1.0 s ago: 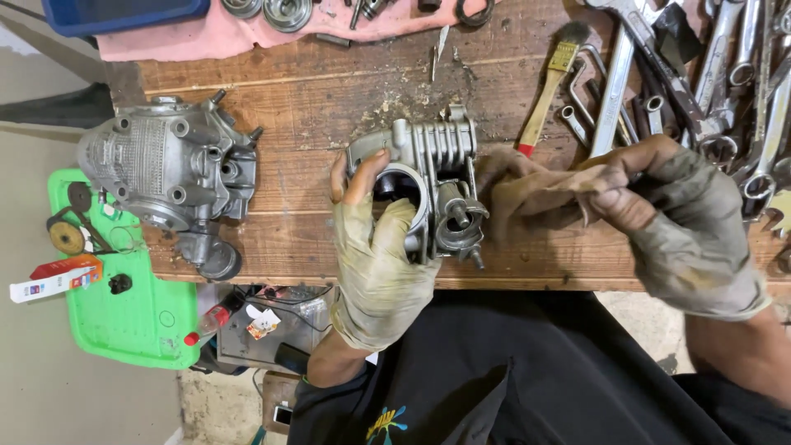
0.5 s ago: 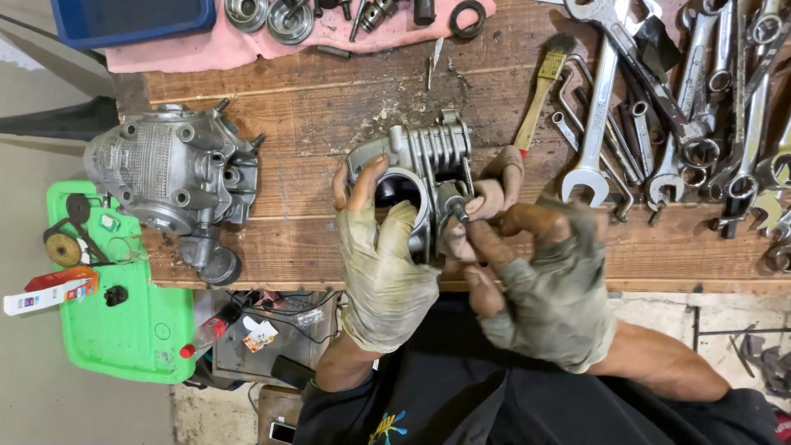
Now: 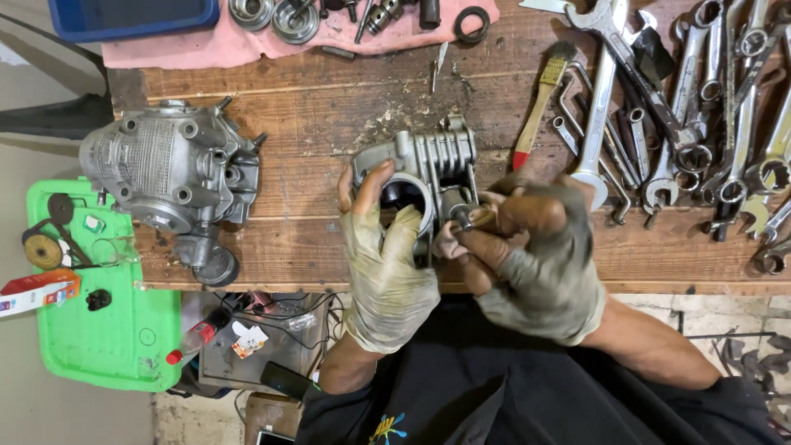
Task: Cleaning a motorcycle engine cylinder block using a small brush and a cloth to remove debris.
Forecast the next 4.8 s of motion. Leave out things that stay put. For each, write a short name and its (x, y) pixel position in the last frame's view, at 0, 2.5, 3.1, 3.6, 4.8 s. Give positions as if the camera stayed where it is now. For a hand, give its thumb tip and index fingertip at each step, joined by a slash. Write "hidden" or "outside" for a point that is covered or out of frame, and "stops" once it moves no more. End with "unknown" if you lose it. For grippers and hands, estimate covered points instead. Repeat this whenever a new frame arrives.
silver finned cylinder head with large round opening: (414, 198) (442, 200) (444, 195) (433, 195) (423, 187)
dirty pinkish-brown wiping cloth: (476, 222) (518, 227) (521, 232) (550, 202) (492, 202)
left hand: (433, 223)/(421, 217) (441, 232)/(457, 232) (452, 229)/(457, 217) (454, 216)/(433, 215) (451, 210)/(422, 201)
right hand: (463, 259)/(469, 232) (548, 245)/(509, 213) (546, 236)/(514, 245) (596, 246)/(570, 218) (482, 210)/(495, 188)

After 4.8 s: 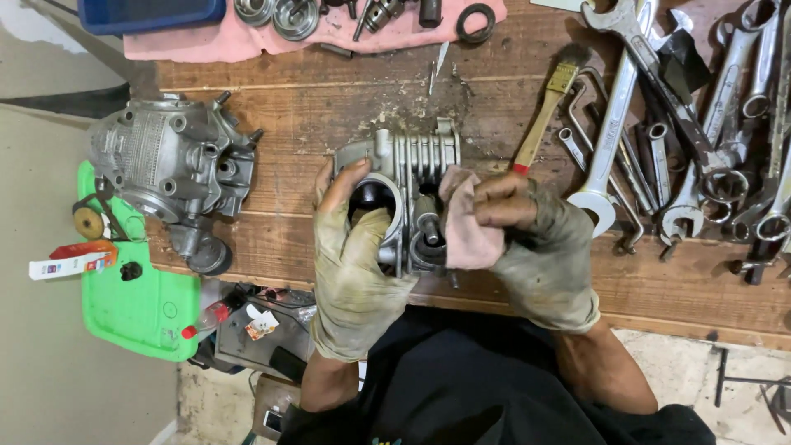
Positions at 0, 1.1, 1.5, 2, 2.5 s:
dirty pinkish-brown wiping cloth: (470, 222) (490, 236) (567, 157) (608, 134) (752, 69)
left hand: (425, 227)/(397, 214) (410, 221)/(402, 194) (436, 228)/(406, 216) (430, 227)/(400, 216) (419, 231)/(399, 223)
right hand: (458, 229)/(474, 208) (584, 201)/(566, 224) (604, 186)/(644, 137) (514, 188)/(504, 166) (743, 138)/(715, 88)

